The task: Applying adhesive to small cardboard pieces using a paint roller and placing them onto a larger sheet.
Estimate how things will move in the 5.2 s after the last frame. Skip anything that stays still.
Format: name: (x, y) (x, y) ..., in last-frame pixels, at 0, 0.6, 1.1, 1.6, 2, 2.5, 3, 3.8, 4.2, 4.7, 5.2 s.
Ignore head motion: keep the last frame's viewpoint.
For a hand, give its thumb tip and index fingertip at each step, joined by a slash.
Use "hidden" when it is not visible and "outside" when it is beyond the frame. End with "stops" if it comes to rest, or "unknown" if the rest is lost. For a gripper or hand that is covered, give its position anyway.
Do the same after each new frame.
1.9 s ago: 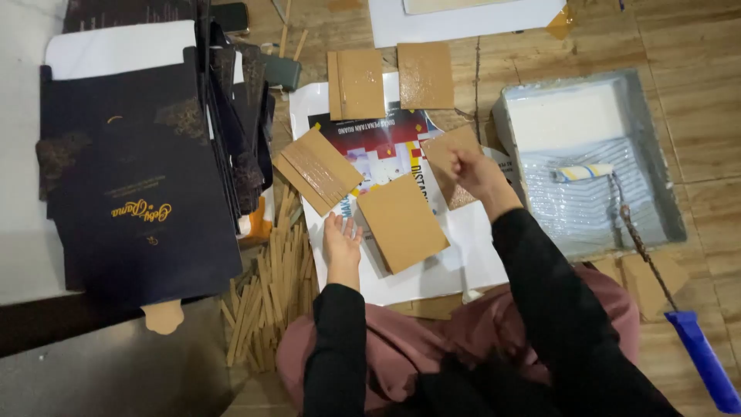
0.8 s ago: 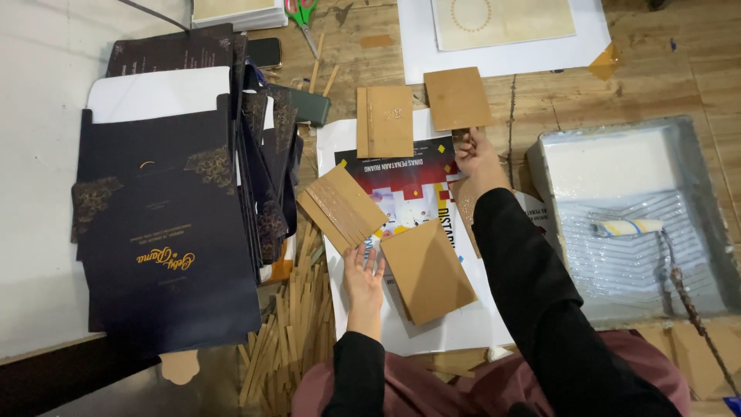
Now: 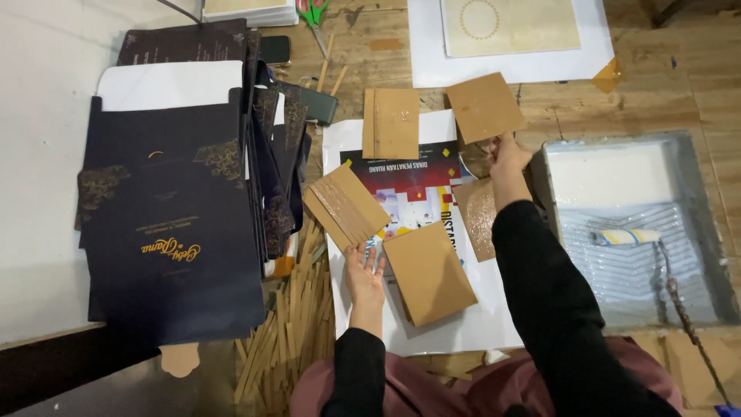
brown cardboard piece: (485, 108) (397, 33) (373, 48) stops
brown cardboard piece: (478, 217) (478, 217) (478, 217) (503, 214) (493, 217) (484, 172) (473, 112) (474, 104) stops
brown cardboard piece: (394, 124) (394, 124) (394, 124) (394, 124) (394, 124) (394, 124) (394, 124) (394, 124) (393, 129) (421, 140) (465, 277)
narrow cardboard strip: (369, 124) (369, 124) (369, 124) (369, 124) (369, 124) (369, 124) (369, 124) (369, 124) (367, 130) (394, 145) (437, 289)
left hand: (350, 248)/(351, 245) (354, 253)/(357, 246) (355, 249)/(349, 247) (363, 264)/(350, 259) (367, 271)/(356, 263) (373, 269)/(362, 260) (375, 270)/(368, 257) (379, 260)/(371, 251) (376, 261)/(366, 251) (355, 260)/(342, 265) (360, 250)/(344, 245)
right hand: (505, 133)/(502, 136) (461, 43)/(448, 54) (529, 256)/(536, 245) (480, 254)/(544, 223) (468, 254)/(529, 222) (482, 202)/(527, 190) (477, 139)/(561, 120) (400, 161)/(422, 153) (399, 163)/(427, 154) (456, 166)/(460, 159) (503, 295)/(502, 284)

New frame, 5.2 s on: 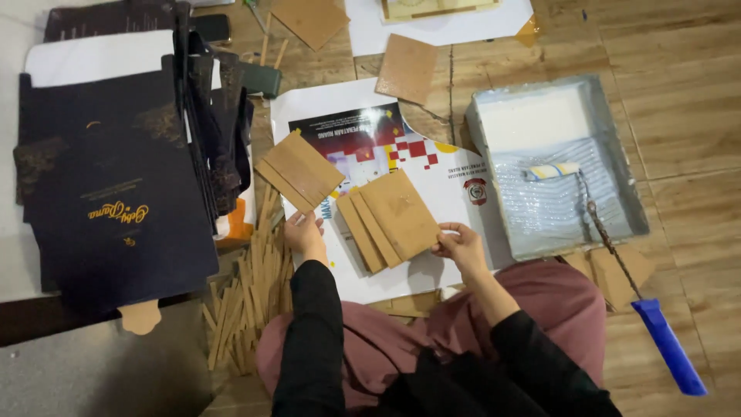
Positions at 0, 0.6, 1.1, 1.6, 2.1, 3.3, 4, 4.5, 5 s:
brown cardboard piece: (399, 215) (419, 82) (396, 82) (328, 182) (323, 186) (276, 183) (280, 185) (292, 182) (372, 231)
brown cardboard piece with strips: (299, 171) (316, 129) (298, 126) stops
narrow cardboard strip: (374, 227) (393, 81) (370, 85) (305, 202) (305, 212) (314, 113) (315, 117) (321, 119) (321, 119)
left hand: (312, 214)/(297, 212) (318, 167)/(302, 167) (319, 218)/(317, 209) (329, 231)/(330, 227) (335, 237)/(334, 233) (320, 224)/(318, 222) (319, 224)/(319, 222) (324, 222)/(324, 219) (359, 266)/(362, 262)
right hand: (442, 236)/(442, 227) (446, 121)/(449, 114) (431, 116)/(432, 107) (393, 191)/(386, 182) (346, 239)/(353, 227) (330, 141)/(343, 138) (341, 143)/(336, 139) (361, 161)/(354, 154) (598, 244)/(616, 232)

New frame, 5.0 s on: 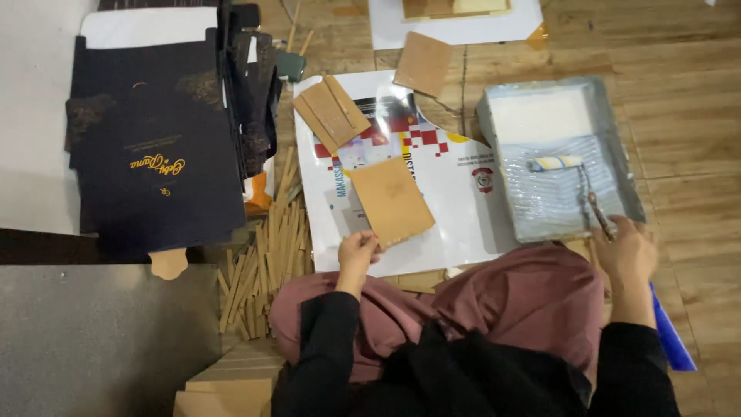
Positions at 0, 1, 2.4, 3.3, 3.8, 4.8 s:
paint roller with blue handle: (610, 235) (602, 234) (552, 217) (485, 271) (462, 245) (486, 276)
left hand: (374, 240)/(376, 237) (387, 248)/(391, 244) (310, 123)/(322, 122) (393, 252)/(393, 249) stops
right hand: (597, 229)/(614, 219) (620, 282)/(616, 241) (562, 253)/(563, 222) (511, 315)/(501, 282) (481, 282)/(464, 249) (518, 324)/(501, 281)

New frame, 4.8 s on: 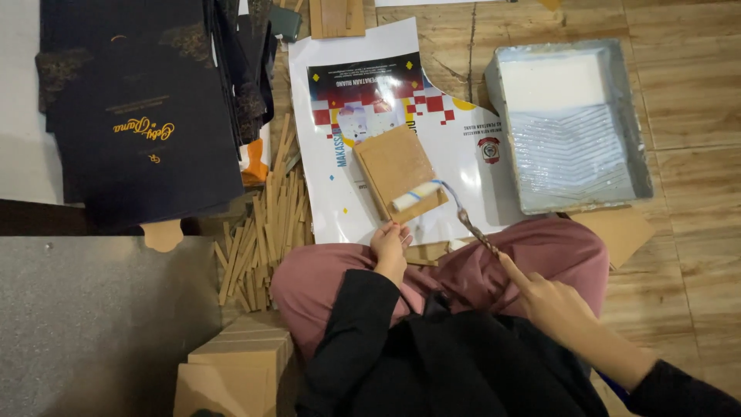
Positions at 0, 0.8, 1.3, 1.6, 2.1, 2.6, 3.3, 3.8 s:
paint roller with blue handle: (492, 248) (507, 220) (618, 203) (597, 170) (627, 219) (504, 228) (463, 234) (437, 199)
left hand: (395, 227)/(393, 222) (389, 225)/(386, 221) (390, 226)/(385, 221) (386, 226)/(381, 221) (377, 211)/(360, 201) (381, 212)/(370, 210) (382, 221)/(379, 227) (383, 224)/(386, 230)
right hand: (524, 296)/(509, 253) (540, 271)/(522, 226) (637, 240)/(626, 206) (611, 198)/(599, 169) (654, 254)/(635, 221) (537, 279)/(515, 233) (489, 286)/(474, 237) (455, 229)/(442, 198)

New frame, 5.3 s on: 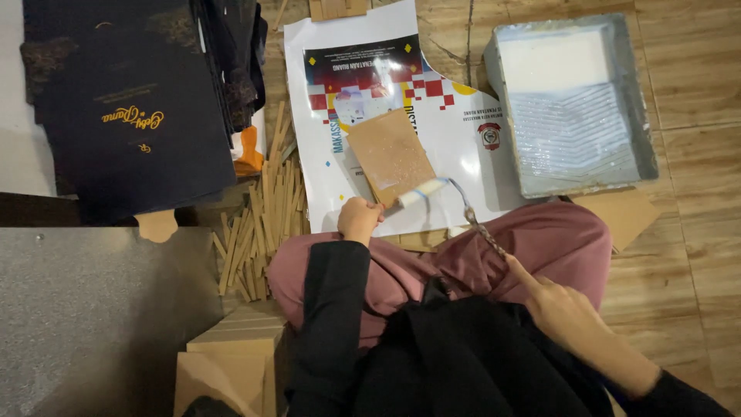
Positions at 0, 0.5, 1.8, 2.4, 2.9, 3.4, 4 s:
paint roller with blue handle: (500, 250) (468, 220) (501, 268) (461, 198) (577, 153) (601, 180) (602, 179)
left hand: (378, 209)/(380, 216) (371, 214)/(380, 209) (337, 183)/(338, 174) (366, 190)/(361, 185) (363, 190)/(362, 188) (363, 188)/(362, 184) (364, 184)/(364, 184)
right hand: (534, 302)/(512, 258) (490, 263)/(481, 223) (542, 317)/(515, 272) (490, 238)/(470, 203) (596, 192)/(593, 155) (617, 194)/(616, 187) (422, 199)/(416, 196)

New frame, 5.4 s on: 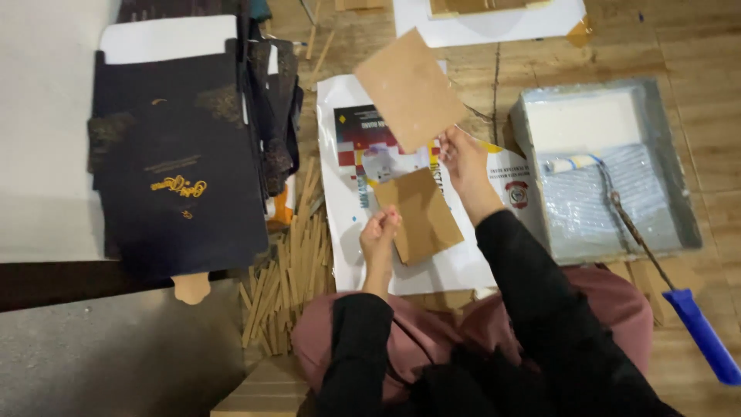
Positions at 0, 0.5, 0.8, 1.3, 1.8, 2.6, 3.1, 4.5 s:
brown cardboard piece: (411, 90) (387, 63) stops
left hand: (395, 216)/(391, 210) (390, 210)/(390, 209) (392, 217)/(384, 221) (385, 226)/(388, 220) (401, 228)/(393, 233) (375, 232)/(389, 242) (394, 235)/(395, 240) (403, 240)/(397, 231)
right hand: (450, 128)/(449, 130) (461, 135)/(453, 140) (477, 36)/outside (431, 120)/(446, 52) (495, 246)/(496, 236) (490, 253)/(489, 245) (466, 242)/(478, 223) (543, 233)/(545, 220)

